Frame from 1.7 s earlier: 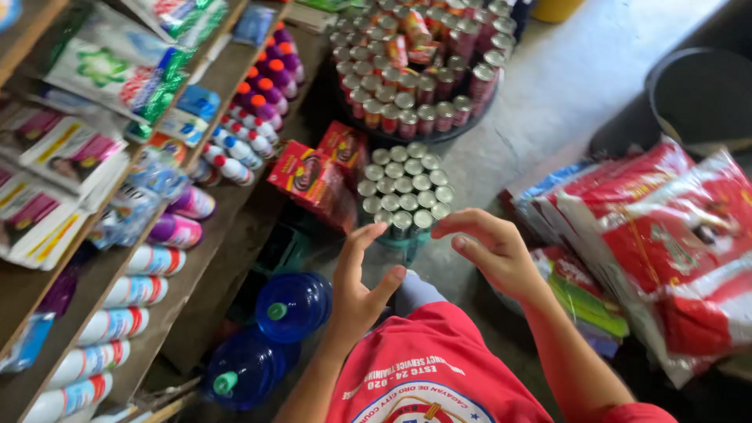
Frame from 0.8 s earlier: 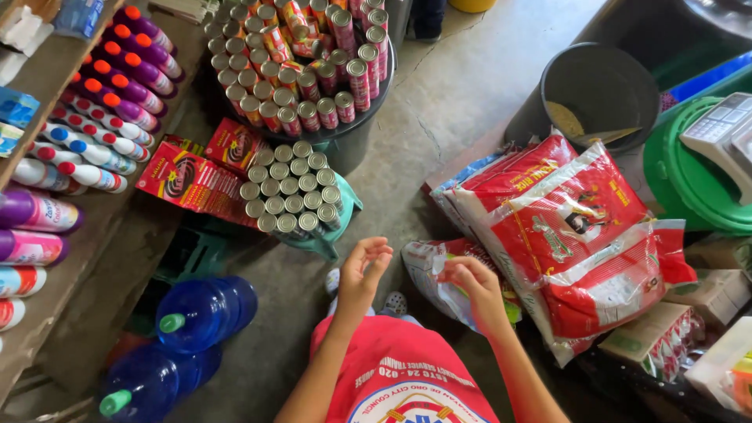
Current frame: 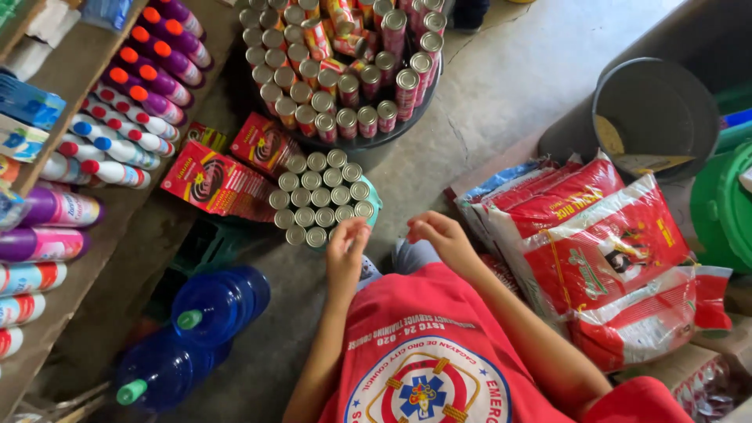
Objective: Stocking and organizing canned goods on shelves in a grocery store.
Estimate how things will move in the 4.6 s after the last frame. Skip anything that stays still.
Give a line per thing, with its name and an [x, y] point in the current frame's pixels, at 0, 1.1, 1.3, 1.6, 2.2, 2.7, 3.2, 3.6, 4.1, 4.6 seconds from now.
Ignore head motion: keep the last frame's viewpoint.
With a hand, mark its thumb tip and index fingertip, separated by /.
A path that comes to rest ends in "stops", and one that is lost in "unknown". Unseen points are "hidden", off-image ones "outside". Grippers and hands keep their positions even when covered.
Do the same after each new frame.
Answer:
pink Bongga can: [407, 92] [407, 92] [410, 92] [409, 89] [423, 89] [400, 104] [343, 199] [280, 322] [215, 382] [27, 293]
left hand: [364, 230]/[364, 221] [424, 90]/[401, 55] [421, 92]/[403, 70] [420, 84]/[399, 69] [436, 65]/[414, 87] [415, 120]/[408, 122] [348, 219]/[351, 203] [295, 343]/[283, 324] [248, 380]/[223, 378] [75, 303]/[36, 299]
right hand: [418, 225]/[410, 227] [441, 101]/[438, 100] [430, 121]/[425, 114] [422, 132]/[415, 123] [429, 99]/[417, 86] [400, 56]/[379, 97] [346, 181]/[324, 192] [281, 321]/[256, 325] [207, 385]/[184, 387] [32, 290]/outside

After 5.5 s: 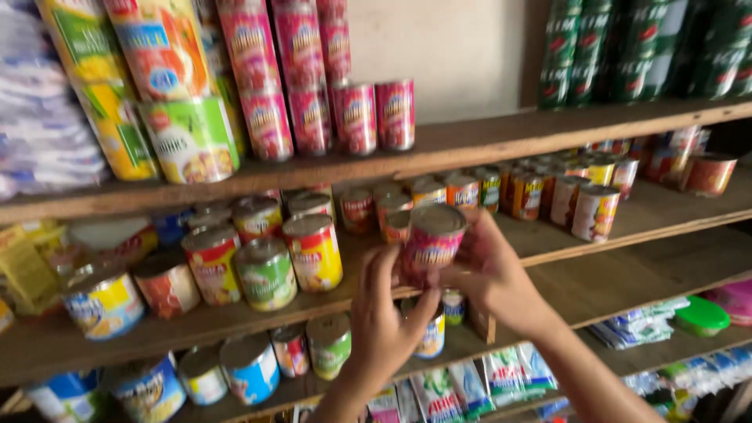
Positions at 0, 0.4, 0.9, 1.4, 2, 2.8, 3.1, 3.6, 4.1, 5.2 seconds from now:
pink Bongga can: [432, 244] [439, 110] [432, 107] [428, 108] [431, 108] [430, 138] hidden hidden hidden hidden
left hand: [435, 285]/[398, 243] [444, 165]/[408, 110] [442, 170]/[426, 131] [437, 175]/[427, 139] [434, 181]/[427, 139] [452, 317]/[440, 266] outside/[459, 399] outside outside outside
right hand: [437, 275]/[441, 213] [442, 132]/[442, 91] [435, 120]/[435, 92] [433, 119]/[430, 97] [433, 115]/[453, 78] [534, 253]/[515, 225] [555, 418]/[536, 395] outside outside outside

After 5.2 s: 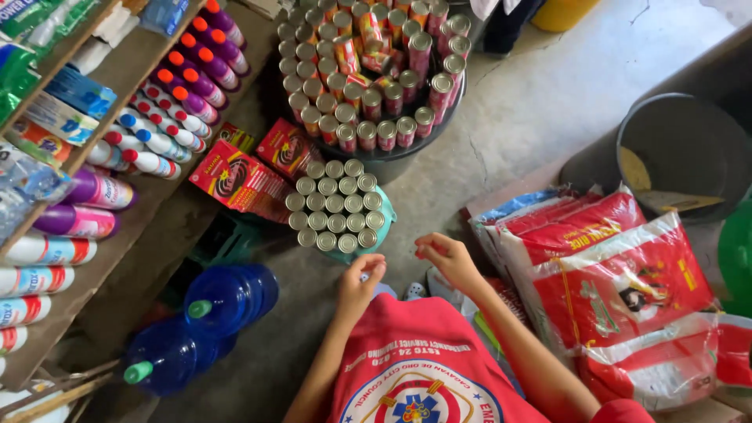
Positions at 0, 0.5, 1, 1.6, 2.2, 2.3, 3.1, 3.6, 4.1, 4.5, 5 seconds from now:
pink Bongga can: [441, 92] [441, 92] [431, 113] [439, 102] [443, 114] [442, 114] [430, 114] [455, 105] [461, 105] [444, 116] [357, 203]
left hand: [382, 265]/[382, 259] [388, 211]/[388, 208] [451, 99]/[442, 87] [458, 91]/[444, 68] [466, 90]/[449, 71] [464, 90]/[447, 71] [460, 78]/[443, 59] [470, 69]/[457, 70] [450, 77]/[447, 80] [428, 97]/[425, 94] [362, 206]/[332, 198]
right hand: [422, 248]/[417, 245] [405, 230]/[402, 225] [480, 114]/[482, 94] [490, 90]/[488, 76] [452, 118]/[452, 95] [450, 118]/[451, 95] [446, 119]/[455, 100] [463, 102]/[460, 77] [472, 98]/[466, 75] [451, 112]/[446, 98] [366, 222]/[346, 198]

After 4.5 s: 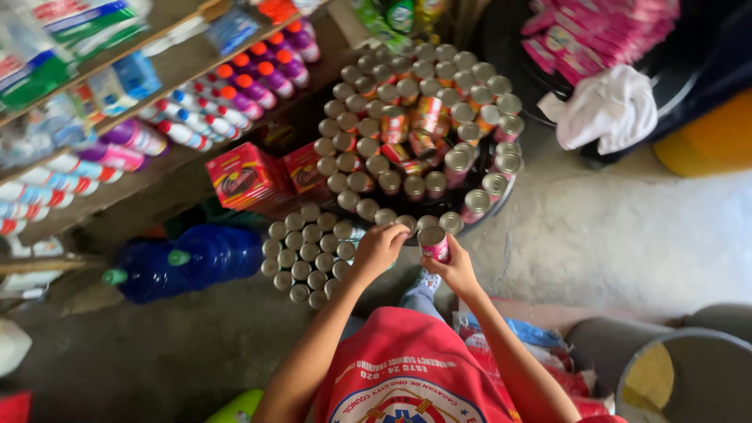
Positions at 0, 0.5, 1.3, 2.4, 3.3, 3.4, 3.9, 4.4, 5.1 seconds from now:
pink Bongga can: [434, 244] [251, 315] [2, 400] outside outside hidden hidden hidden hidden
left hand: [407, 235]/[406, 230] [266, 317]/[250, 291] [18, 383]/[14, 363] outside unknown
right hand: [423, 260]/[431, 240] [275, 322]/[272, 290] [52, 381]/[43, 356] outside outside unknown

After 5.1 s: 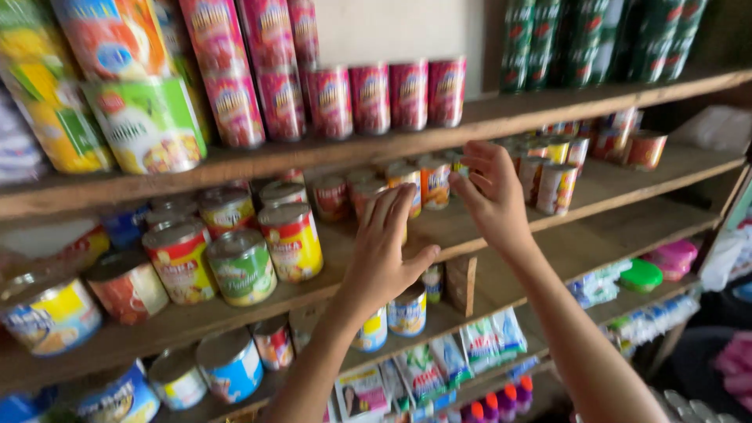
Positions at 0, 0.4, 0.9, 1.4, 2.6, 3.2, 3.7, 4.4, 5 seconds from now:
left hand: [435, 248]/[411, 184] [402, 385]/[389, 335] outside outside outside outside outside outside outside
right hand: [454, 177]/[471, 147] [446, 366]/[446, 331] outside outside outside outside outside outside outside

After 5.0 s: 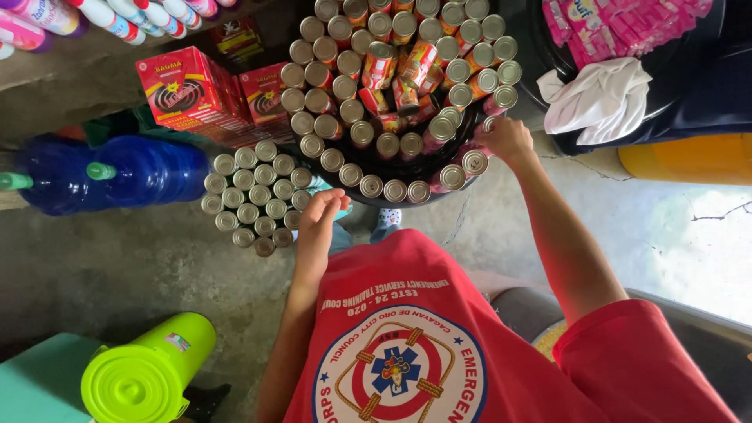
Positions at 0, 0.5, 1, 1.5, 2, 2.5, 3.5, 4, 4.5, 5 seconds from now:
pink Bongga can: [371, 186] [371, 186] [373, 187] [408, 169] [373, 213] [351, 234] [162, 313] outside outside outside
pink Bongga can: [438, 133] [437, 133] [451, 136] [468, 118] [434, 137] [434, 135] hidden hidden hidden hidden
left hand: [336, 200]/[344, 194] [349, 199]/[355, 193] [395, 184]/[387, 171] [421, 187]/[399, 163] [387, 225]/[365, 197] [377, 246]/[347, 216] [165, 328]/[141, 303] [20, 407]/outside outside outside
right hand: [473, 138]/[489, 133] [429, 154]/[428, 105] [457, 138]/[454, 103] [464, 132]/[470, 97] [429, 151]/[420, 127] [431, 157]/[417, 126] [174, 325]/[165, 294] [2, 411]/outside outside outside

